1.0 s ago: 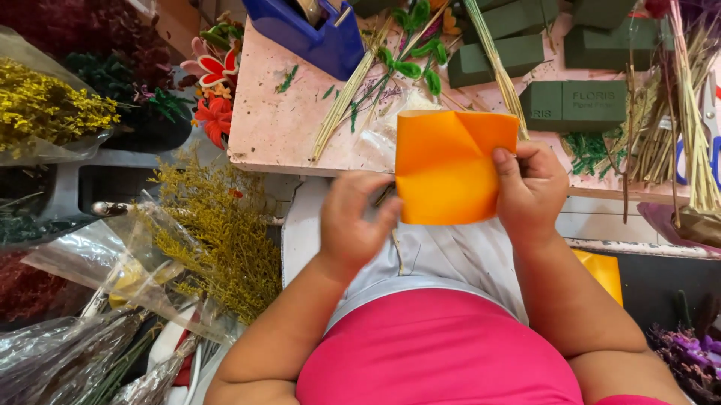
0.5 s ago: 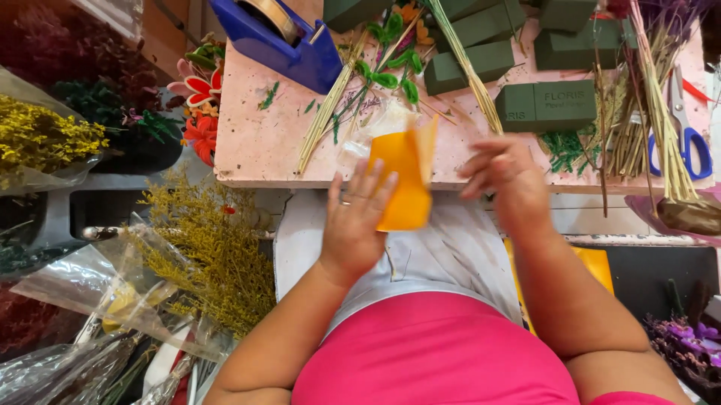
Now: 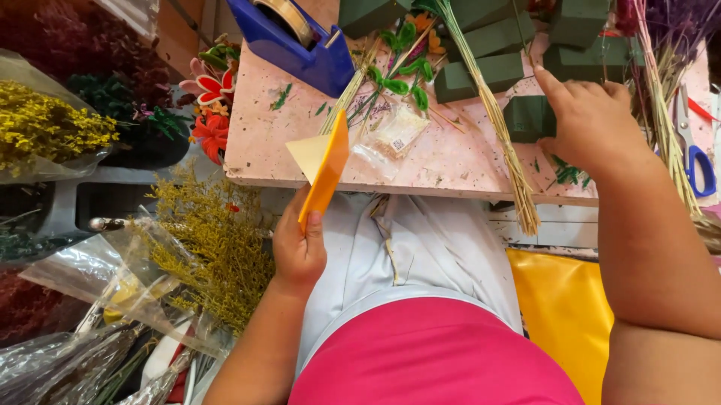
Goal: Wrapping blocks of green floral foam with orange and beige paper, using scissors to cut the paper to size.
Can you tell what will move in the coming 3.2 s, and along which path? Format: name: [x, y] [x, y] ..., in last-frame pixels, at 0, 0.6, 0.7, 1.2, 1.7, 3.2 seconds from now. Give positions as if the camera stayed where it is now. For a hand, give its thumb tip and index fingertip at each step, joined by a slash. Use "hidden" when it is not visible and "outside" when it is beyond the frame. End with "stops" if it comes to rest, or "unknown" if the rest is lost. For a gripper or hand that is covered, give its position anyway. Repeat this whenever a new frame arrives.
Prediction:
orange and beige paper sheet: [324, 169] [334, 162] [328, 164] [273, 165] [409, 113] [437, 161]
green floral foam block: [539, 117] [618, 99] [615, 95] [487, 124] [541, 89] [516, 119]
left hand: [313, 216]/[310, 185] [318, 202]/[323, 182] [313, 203]/[320, 185] [259, 205]/[267, 185] [375, 146]/[384, 125] [400, 136]/[412, 129]
right hand: [544, 145]/[543, 70] [643, 141]/[612, 71] [651, 127]/[597, 71] [531, 119]/[491, 112] [565, 93]/[541, 69] [521, 148]/[529, 74]

